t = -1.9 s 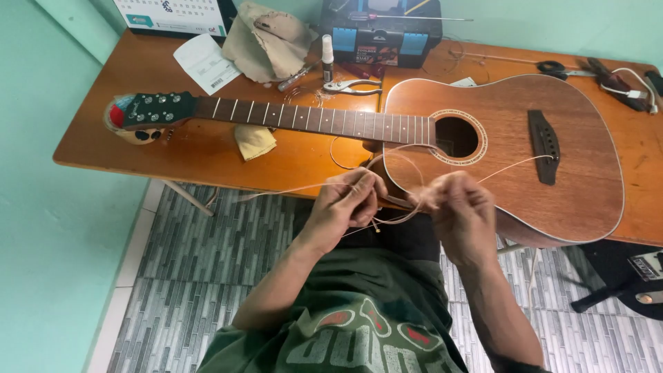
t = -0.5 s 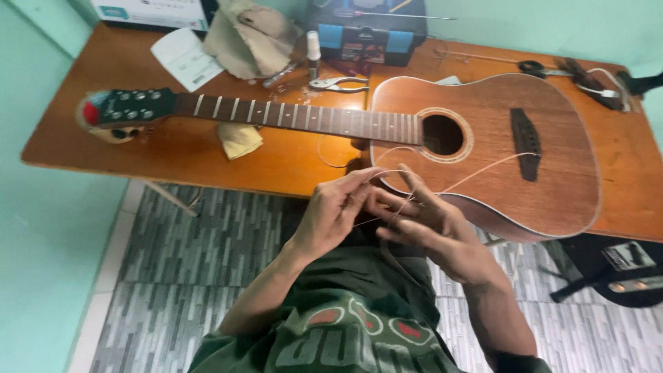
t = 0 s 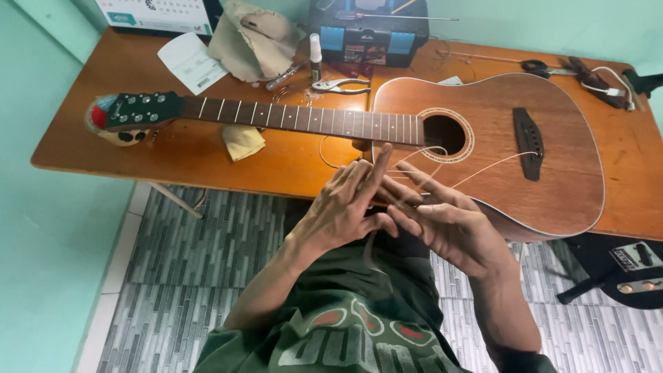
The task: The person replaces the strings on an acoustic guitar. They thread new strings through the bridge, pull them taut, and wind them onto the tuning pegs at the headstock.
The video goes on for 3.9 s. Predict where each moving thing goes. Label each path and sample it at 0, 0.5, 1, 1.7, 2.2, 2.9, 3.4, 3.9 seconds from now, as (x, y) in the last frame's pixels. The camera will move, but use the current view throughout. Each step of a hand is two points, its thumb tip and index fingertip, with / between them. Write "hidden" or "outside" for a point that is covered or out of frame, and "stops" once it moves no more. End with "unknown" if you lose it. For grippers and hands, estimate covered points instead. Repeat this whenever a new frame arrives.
bronze guitar string: (406, 172) (384, 182) (391, 196) (363, 198) (367, 182) (376, 199) (215, 188) (326, 249)
left hand: (398, 228)/(387, 153) (360, 167)/(390, 176) (361, 167)/(391, 184) (354, 183)/(360, 181) (330, 163)/(335, 168) (288, 176)/(283, 156) (176, 269)/(158, 259) (395, 235)/(397, 240)
right hand: (423, 213)/(398, 165) (427, 171)/(410, 153) (433, 168)/(426, 182) (455, 203)/(434, 206) (418, 200)/(399, 213) (450, 219)/(431, 188) (354, 288)/(330, 232) (395, 231)/(380, 219)

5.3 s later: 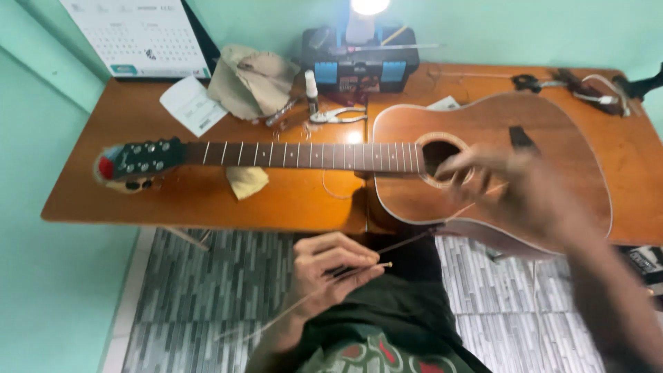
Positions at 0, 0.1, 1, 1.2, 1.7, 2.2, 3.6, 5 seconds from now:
bronze guitar string: (300, 303) (294, 296) (247, 292) (237, 293) (259, 278) (396, 287) (431, 157) (452, 124)
small black bridge pin: hidden hidden hidden hidden (450, 39) (542, 143) (568, 157) hidden
left hand: (385, 269)/(375, 267) (376, 265)/(368, 265) (310, 251)/(302, 254) (309, 250)/(301, 253) (325, 242)/(318, 241) (519, 163)/(502, 166) (534, 166)/(530, 164) (497, 173)/(519, 152)
right hand: (450, 221)/(442, 181) (460, 115)/(457, 111) (401, 41)/(404, 34) (401, 42)/(402, 35) (457, 34)/(460, 35) (554, 142)/(562, 133) (563, 156)/(569, 150) (557, 148)/(558, 150)

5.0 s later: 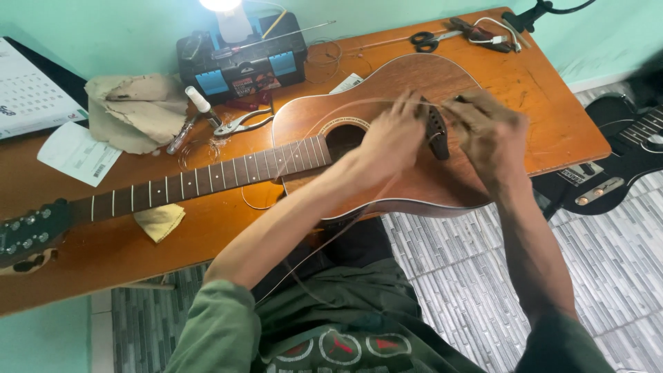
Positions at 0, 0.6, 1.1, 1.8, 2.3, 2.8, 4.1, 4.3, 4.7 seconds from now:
bronze guitar string: (347, 107) (314, 148) (305, 176) (303, 178) (304, 177) (303, 178) (286, 193) (286, 194) (297, 257)
small black bridge pin: hidden (446, 121) (448, 118) (466, 117) (454, 118) (451, 119) (440, 126) stops
left hand: (404, 143)/(420, 118) (402, 115)/(407, 89) (387, 117)/(399, 111) (394, 120)/(400, 116) (391, 119)/(397, 118) (391, 119)/(397, 118) (391, 105)/(390, 115) (396, 105)/(393, 117) (408, 82)/(399, 108)
right hand: (445, 108)/(446, 110) (443, 116)/(447, 110) (453, 120)/(442, 114) (459, 122)/(464, 115) (454, 118)/(455, 110) (453, 117)/(459, 108) (444, 123)/(436, 126) (444, 126)/(438, 125) (453, 120)/(438, 121)

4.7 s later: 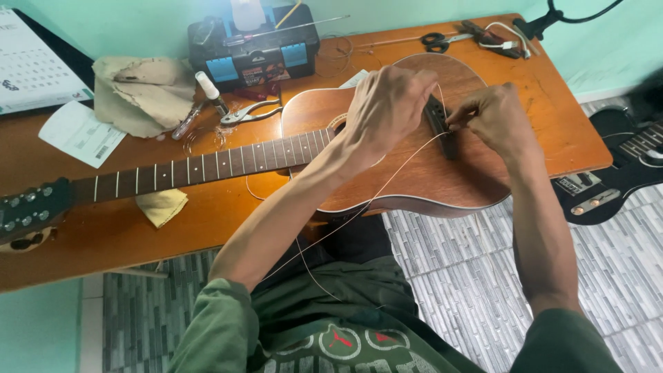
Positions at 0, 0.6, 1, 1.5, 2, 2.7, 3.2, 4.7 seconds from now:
bronze guitar string: (300, 249) (296, 190) (293, 186) (317, 150) (379, 120) (334, 202) (312, 161) (312, 161)
bronze guitar string: (265, 181) (265, 181) (265, 181) (265, 181) (265, 181) (265, 181) (265, 181) (348, 212)
left hand: (423, 79)/(414, 104) (423, 86)/(408, 110) (419, 93)/(408, 110) (394, 109)/(409, 114) (331, 125)/(344, 127) (272, 272)/(281, 251) (249, 233)/(251, 218) (314, 240)/(317, 236)
right hand: (463, 120)/(448, 121) (456, 108)/(459, 102) (457, 108)/(453, 110) (457, 109)/(457, 110) (457, 101)/(453, 100) (481, 133)/(473, 113) (473, 117)/(469, 100) (372, 227)/(376, 183)

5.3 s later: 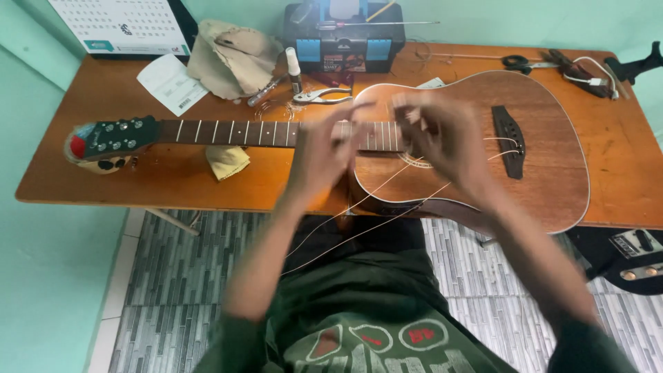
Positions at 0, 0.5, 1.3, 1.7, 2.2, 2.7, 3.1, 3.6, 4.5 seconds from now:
bronze guitar string: (378, 124) (374, 100) (376, 96) (379, 96) (383, 94) (389, 97) (391, 87) (382, 87) (374, 86)
left hand: (371, 122)/(372, 112) (372, 79)/(374, 72) (376, 89)/(374, 68) (382, 90)/(368, 58) (375, 85)/(379, 64) (372, 89)/(390, 77) (336, 87)/(365, 35) (360, 62)/(368, 51) (357, 71)/(366, 74)
right hand: (394, 122)/(391, 116) (382, 84)/(382, 65) (387, 80)/(379, 62) (393, 78)/(388, 59) (392, 69)/(389, 57) (398, 66)/(390, 70) (406, 58)/(395, 60) (401, 62)/(394, 63) (386, 79)/(391, 49)

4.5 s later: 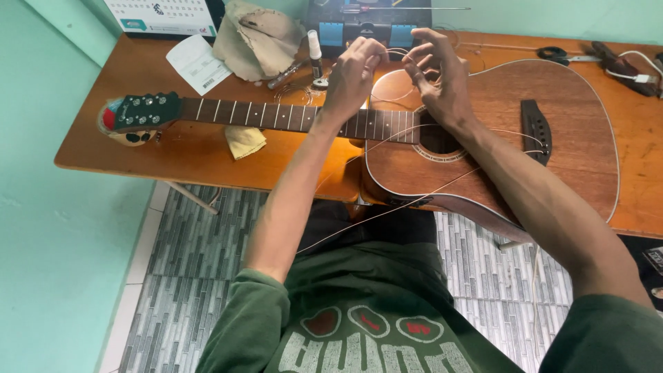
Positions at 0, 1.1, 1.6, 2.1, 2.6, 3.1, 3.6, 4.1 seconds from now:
bronze guitar string: (396, 75) (395, 72) (394, 70) (389, 76) (390, 66) (396, 56) (393, 53) (377, 52)
left hand: (377, 57)/(386, 60) (363, 65)/(385, 28) (365, 56)/(379, 23) (365, 57)/(380, 26) (359, 56)/(375, 27) (384, 50)/(375, 4) (377, 48)/(379, 48) (355, 37)/(367, 45)
right hand: (406, 66)/(413, 34) (412, 66)/(397, 57) (402, 69)/(435, 11) (415, 91)/(389, 50) (410, 76)/(415, 28) (418, 54)/(429, 35) (410, 61)/(414, 37) (420, 57)/(411, 51)

